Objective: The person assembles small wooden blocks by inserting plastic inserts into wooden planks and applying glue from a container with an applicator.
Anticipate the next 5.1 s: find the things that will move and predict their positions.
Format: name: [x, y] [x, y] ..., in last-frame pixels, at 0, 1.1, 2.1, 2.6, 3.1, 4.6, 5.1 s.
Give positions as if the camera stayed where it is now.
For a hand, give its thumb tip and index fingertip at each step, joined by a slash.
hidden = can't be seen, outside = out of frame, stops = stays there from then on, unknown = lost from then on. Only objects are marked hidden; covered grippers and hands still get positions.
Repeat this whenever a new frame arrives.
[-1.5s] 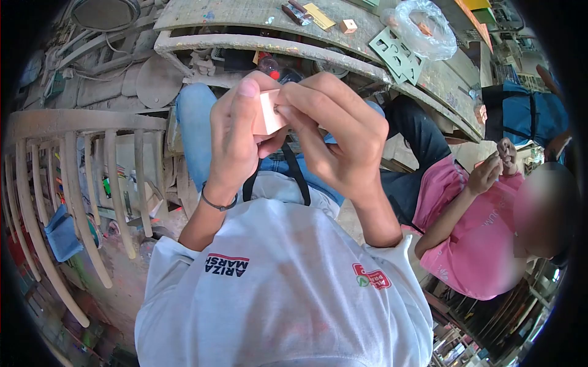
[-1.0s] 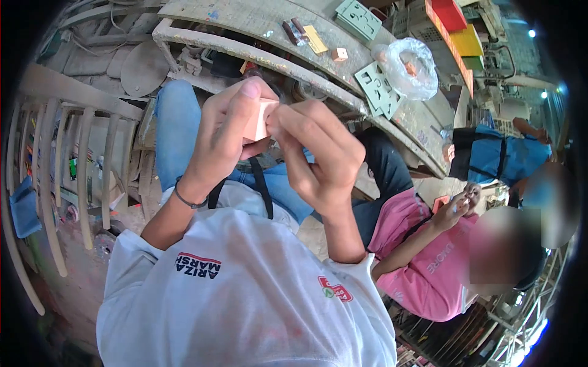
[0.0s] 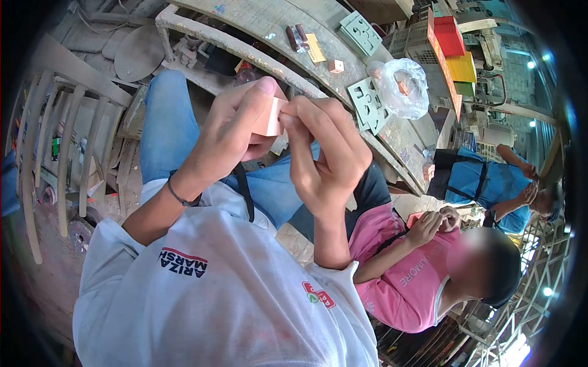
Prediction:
wooden cube with drilled holes: [269, 117] [273, 107] [268, 111] [266, 119] [259, 94] [266, 113] [266, 112]
small thin applicator tool: hidden [300, 129] [315, 138] [306, 137] [297, 129] [286, 125] [291, 121]
left hand: [262, 77]/[282, 117] [258, 88]/[284, 90] [255, 117]/[283, 92] [260, 145]/[285, 88] [249, 118]/[273, 67] [264, 145]/[279, 86] [270, 118]/[281, 88]
right hand: [292, 118]/[295, 105] [304, 139]/[310, 120] [313, 148]/[324, 137] [306, 147]/[314, 131] [297, 137]/[307, 127] [293, 130]/[304, 120] [294, 123]/[299, 110]

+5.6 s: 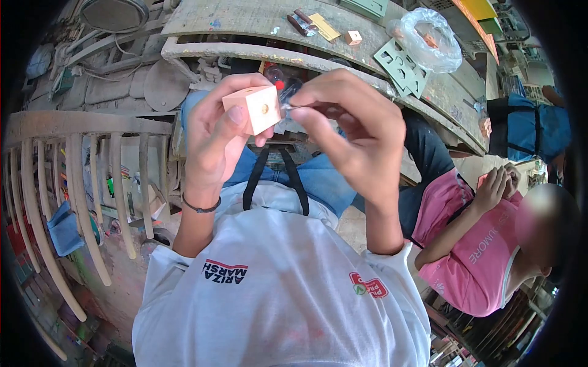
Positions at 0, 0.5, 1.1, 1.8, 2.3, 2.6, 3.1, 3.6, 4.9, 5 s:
wooden cube with drilled holes: [254, 109] [210, 117] [200, 133] [211, 129] [221, 138] [218, 137] [207, 134] [207, 134] [274, 120] [271, 119]
small thin applicator tool: [287, 107] [313, 132] hidden hidden hidden hidden hidden hidden [355, 115] [363, 111]
yellow glue tub with white top: [339, 77] [339, 77] [339, 77] [331, 87] [331, 102] [321, 113] [399, 101] [476, 98] [463, 87] [463, 87]
left hand: [238, 110]/[268, 85] [189, 111]/[217, 102] [183, 127]/[203, 118] [197, 120]/[213, 118] [209, 132]/[227, 124] [203, 133]/[222, 125] [196, 129]/[208, 127] [196, 128]/[206, 128] [267, 119]/[276, 106] [264, 117]/[274, 104]
right hand: [304, 116]/[300, 103] [315, 128]/[312, 126] [337, 90]/[335, 92] [348, 84]/[346, 79] [328, 107]/[329, 114] [326, 122]/[329, 130] [406, 124]/[402, 132] [484, 108]/[481, 114] [346, 111]/[343, 107] [359, 107]/[353, 104]

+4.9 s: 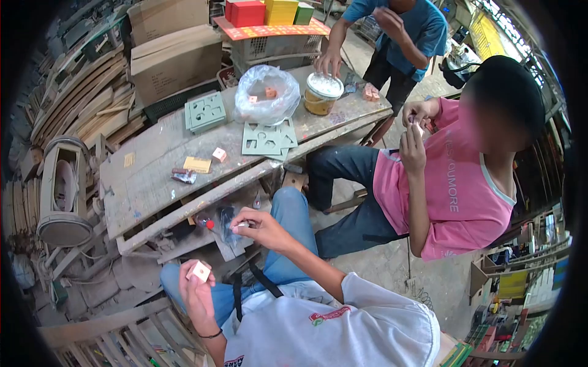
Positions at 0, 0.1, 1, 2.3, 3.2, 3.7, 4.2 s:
wooden cube with drilled holes: [198, 272] [196, 272] [189, 269] stops
small thin applicator tool: [243, 225] [242, 221] [227, 248] [202, 261] [191, 266] [190, 267] hidden
left hand: [192, 276]/[195, 261] [189, 276]/[193, 261] [183, 272]/[187, 259] [171, 273]/[182, 251] [178, 274]/[184, 252] [184, 275]/[182, 254] [185, 271]/[183, 252]
right hand: [235, 229]/[233, 227] [236, 222]/[233, 222] [223, 246]/[225, 248] [210, 264]/[206, 260] [202, 265]/[195, 261] stops

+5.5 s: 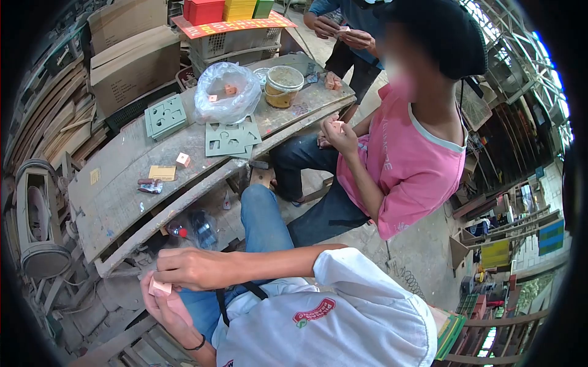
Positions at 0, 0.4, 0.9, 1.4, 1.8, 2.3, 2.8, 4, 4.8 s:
wooden cube with drilled holes: [161, 286] [164, 288] [151, 288] [152, 290] [152, 293] [156, 293] [155, 289] [155, 288] [151, 297]
left hand: [154, 293]/[153, 270] [157, 292]/[155, 269] [145, 295]/[146, 268] [144, 300]/[146, 273] [148, 301]/[145, 274] [154, 301]/[149, 272] [151, 295]/[149, 269] [150, 295]/[148, 268] [147, 305]/[144, 277]
right hand: [174, 287]/[166, 279] [176, 292]/[168, 283] [162, 283]/[151, 280] [165, 283]/[156, 280] [163, 285]/[154, 284] [170, 289]/[157, 286] [168, 287]/[156, 283] [162, 282]/[150, 282] [157, 291]/[148, 292]

